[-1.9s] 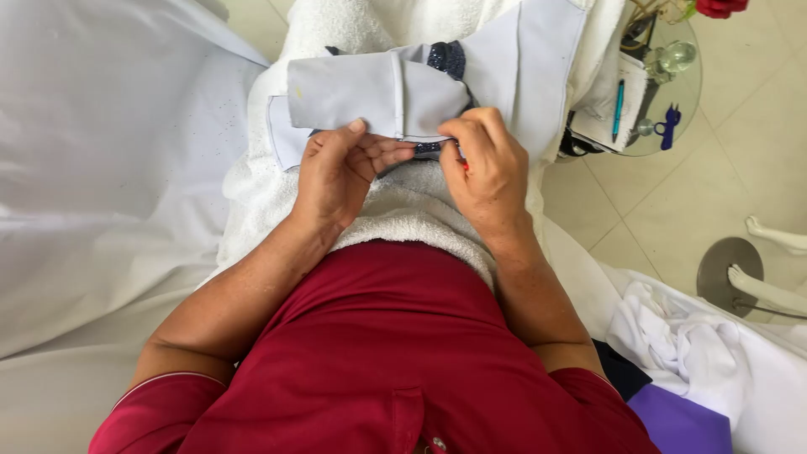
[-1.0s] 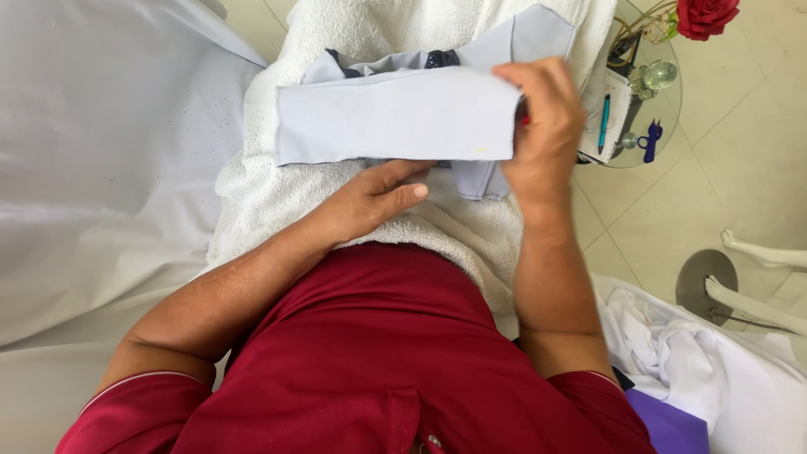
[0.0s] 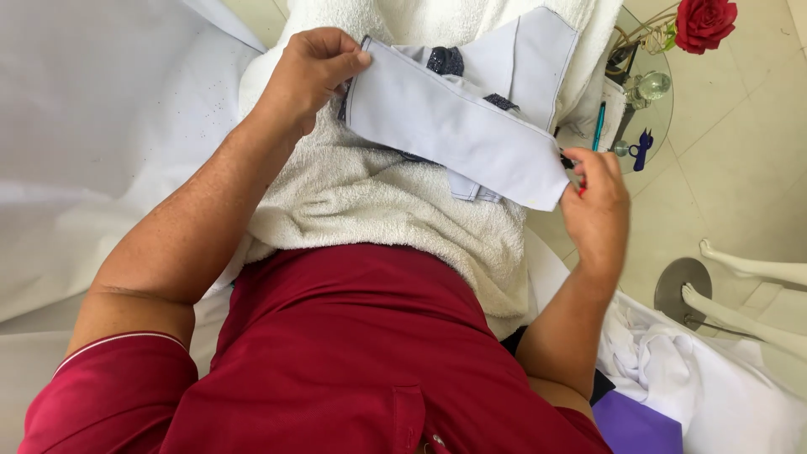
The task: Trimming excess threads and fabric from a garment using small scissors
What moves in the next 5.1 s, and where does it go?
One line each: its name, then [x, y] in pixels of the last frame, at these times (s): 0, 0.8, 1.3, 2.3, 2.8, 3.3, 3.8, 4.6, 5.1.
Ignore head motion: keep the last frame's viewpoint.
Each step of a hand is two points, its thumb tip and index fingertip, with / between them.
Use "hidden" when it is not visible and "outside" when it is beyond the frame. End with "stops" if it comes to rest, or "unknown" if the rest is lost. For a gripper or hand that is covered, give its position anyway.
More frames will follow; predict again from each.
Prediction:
light grey garment with navy glitter trim: [460, 111] [467, 98] [485, 94] [429, 91] [425, 93] [432, 93] [430, 93] [432, 90] [437, 96]
small red thread snips: [580, 188] [515, 106] [537, 132] [413, 130] [385, 130] [382, 128] [381, 128] [393, 128] [388, 135]
left hand: [370, 56]/[358, 66] [413, 82]/[411, 79] [442, 52]/[428, 60] [372, 116]/[367, 109] [348, 115]/[358, 111] [348, 114]/[358, 108] [349, 113]/[358, 109] [349, 119]/[359, 115] [350, 122]/[356, 116]
right hand: [574, 186]/[568, 152] [501, 47]/[507, 49] [554, 62]/[554, 57] [396, 132]/[403, 95] [372, 134]/[374, 105] [370, 131]/[366, 101] [371, 131]/[366, 102] [373, 131]/[375, 99] [377, 137]/[373, 109]

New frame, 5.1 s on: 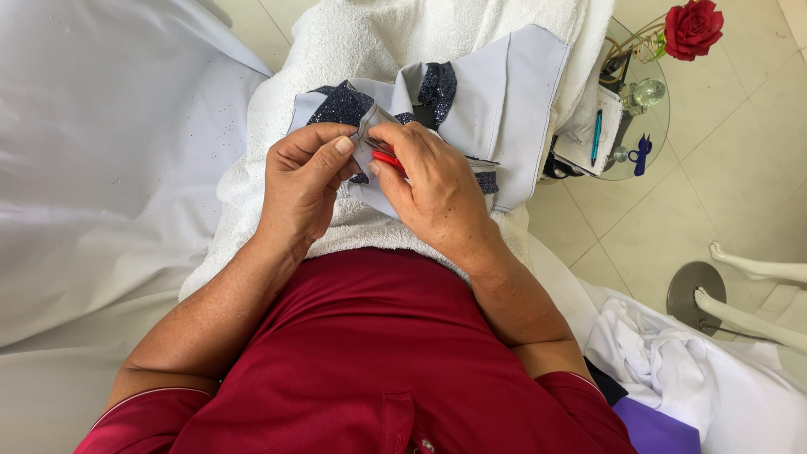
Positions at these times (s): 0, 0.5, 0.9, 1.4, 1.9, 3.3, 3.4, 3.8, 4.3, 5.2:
small red thread snips: [386, 156] [387, 156] [387, 157] [396, 157] [402, 162] [393, 160] [394, 159] [393, 159] [396, 157] [384, 156]
left hand: [347, 142]/[353, 134] [351, 140]/[356, 135] [353, 141]/[358, 136] [355, 144]/[358, 137] [363, 149]/[366, 146] [355, 144]/[360, 141] [355, 144]/[360, 139] [357, 144]/[362, 139] [359, 145]/[363, 143] [367, 150]/[370, 155]
right hand: [375, 158]/[369, 131] [378, 157]/[373, 134] [378, 158]/[374, 136] [377, 159]/[375, 127] [377, 169]/[381, 132] [380, 161]/[378, 139] [382, 161]/[379, 139] [380, 160]/[378, 137] [380, 160]/[383, 123] [378, 155]/[367, 107]

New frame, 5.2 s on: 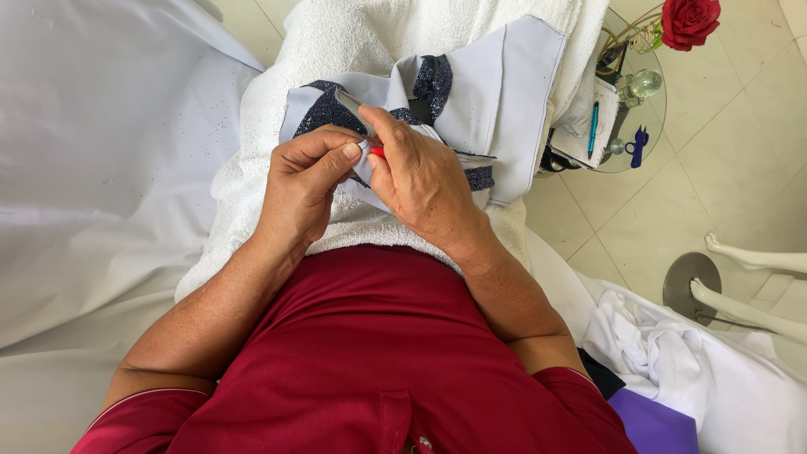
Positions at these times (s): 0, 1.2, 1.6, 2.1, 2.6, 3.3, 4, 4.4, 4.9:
light grey garment with navy glitter trim: [431, 107] [420, 135] [416, 143] [414, 135] [428, 110] [418, 108] stops
small red thread snips: [377, 151] hidden hidden [473, 3] [391, 116] [370, 141] [362, 143] [362, 142] [368, 147]
left hand: [360, 145]/[363, 150] [338, 131]/[343, 129] [288, 142]/[292, 145] [302, 128]/[306, 129] [315, 131]/[322, 128] [329, 137]/[338, 125] [329, 139]/[339, 126] [329, 138]/[339, 127] [335, 139]/[346, 128]
right hand: [371, 150]/[359, 101] [470, 48]/[457, 58] [512, 24]/[506, 28] [447, 11]/[445, 7] [350, 121]/[339, 109] [353, 145]/[346, 98] [345, 149]/[341, 113] stops

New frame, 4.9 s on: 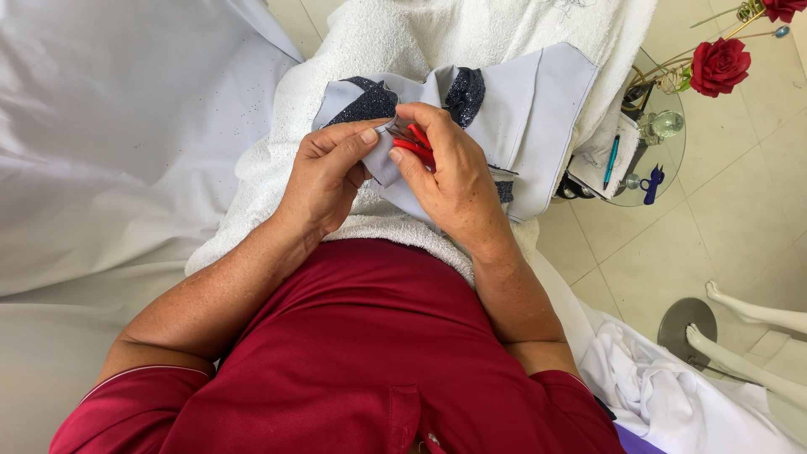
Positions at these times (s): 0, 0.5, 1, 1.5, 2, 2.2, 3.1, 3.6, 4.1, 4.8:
small red thread snips: [415, 146] [428, 146] [418, 151] [419, 152] [421, 152] [423, 152] [442, 154] [421, 159] [415, 156] [414, 154]
left hand: [379, 133]/[390, 125] [374, 137]/[387, 128] [370, 137]/[386, 125] [371, 137]/[387, 126] [375, 139]/[388, 130] [378, 143]/[392, 137] [372, 147]/[387, 151] [376, 149]/[386, 139] stops
right hand: [393, 146]/[399, 105] [411, 144]/[414, 113] [399, 148]/[407, 120] [399, 149]/[405, 122] [400, 151]/[408, 118] [406, 151]/[414, 119] [428, 153]/[429, 115] [402, 160]/[402, 123] [400, 156]/[400, 128] [400, 154]/[399, 128]

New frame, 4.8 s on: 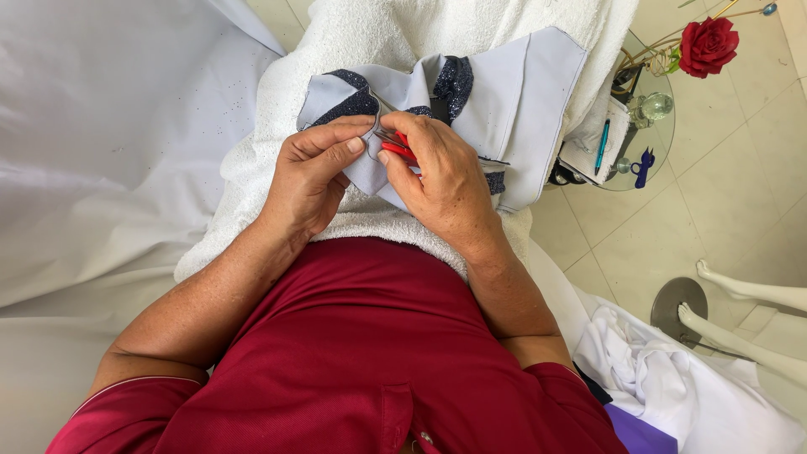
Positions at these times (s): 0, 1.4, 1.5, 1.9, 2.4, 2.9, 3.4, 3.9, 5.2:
light grey garment with navy glitter trim: [449, 108] [451, 110] [451, 110] [450, 108] [449, 112] [441, 130] [438, 133] [447, 114] [445, 109]
small red thread snips: [398, 148] [397, 145] [394, 145] [392, 142] [406, 165] [555, 15] [482, 76] [400, 144] [381, 142]
left hand: [361, 143]/[369, 132] [366, 142]/[374, 134] [368, 142]/[375, 135] [365, 139]/[373, 132] [364, 130]/[373, 121] [337, 122]/[344, 117] [333, 142]/[324, 127] [351, 138]/[350, 123] [356, 139]/[358, 126]
right hand: [383, 148]/[380, 121] [380, 148]/[380, 110] [381, 147]/[379, 101] [393, 144]/[385, 86] [381, 145]/[381, 146] [514, 54]/[504, 59] [569, 57]/[571, 52] [380, 150]/[376, 112] [368, 139]/[361, 111]

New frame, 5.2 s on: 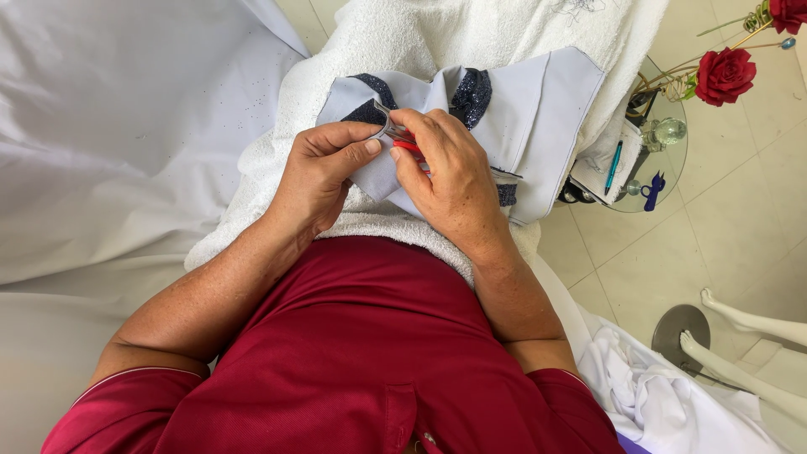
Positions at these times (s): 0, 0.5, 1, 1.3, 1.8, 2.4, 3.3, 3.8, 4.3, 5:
light grey garment with navy glitter trim: [469, 119] [469, 117] [472, 117] [473, 116] [466, 129] [450, 124] [486, 111] [485, 118] stops
small red thread snips: [407, 145] [406, 144] [407, 145] [409, 146] [419, 137] [410, 132] [437, 135] [434, 142] [429, 146] [427, 147]
left hand: [380, 142]/[382, 129] [379, 140]/[381, 129] [380, 140]/[382, 129] [381, 142]/[384, 130] [385, 137]/[391, 127] [379, 142]/[387, 119] [390, 138]/[397, 119] [398, 142]/[403, 130] stops
right hand: [394, 142]/[390, 114] [395, 141]/[391, 113] [396, 143]/[392, 115] [393, 142]/[390, 112] [404, 136]/[401, 101] [394, 139]/[392, 95] [419, 138]/[421, 110] [419, 144]/[420, 116] stops

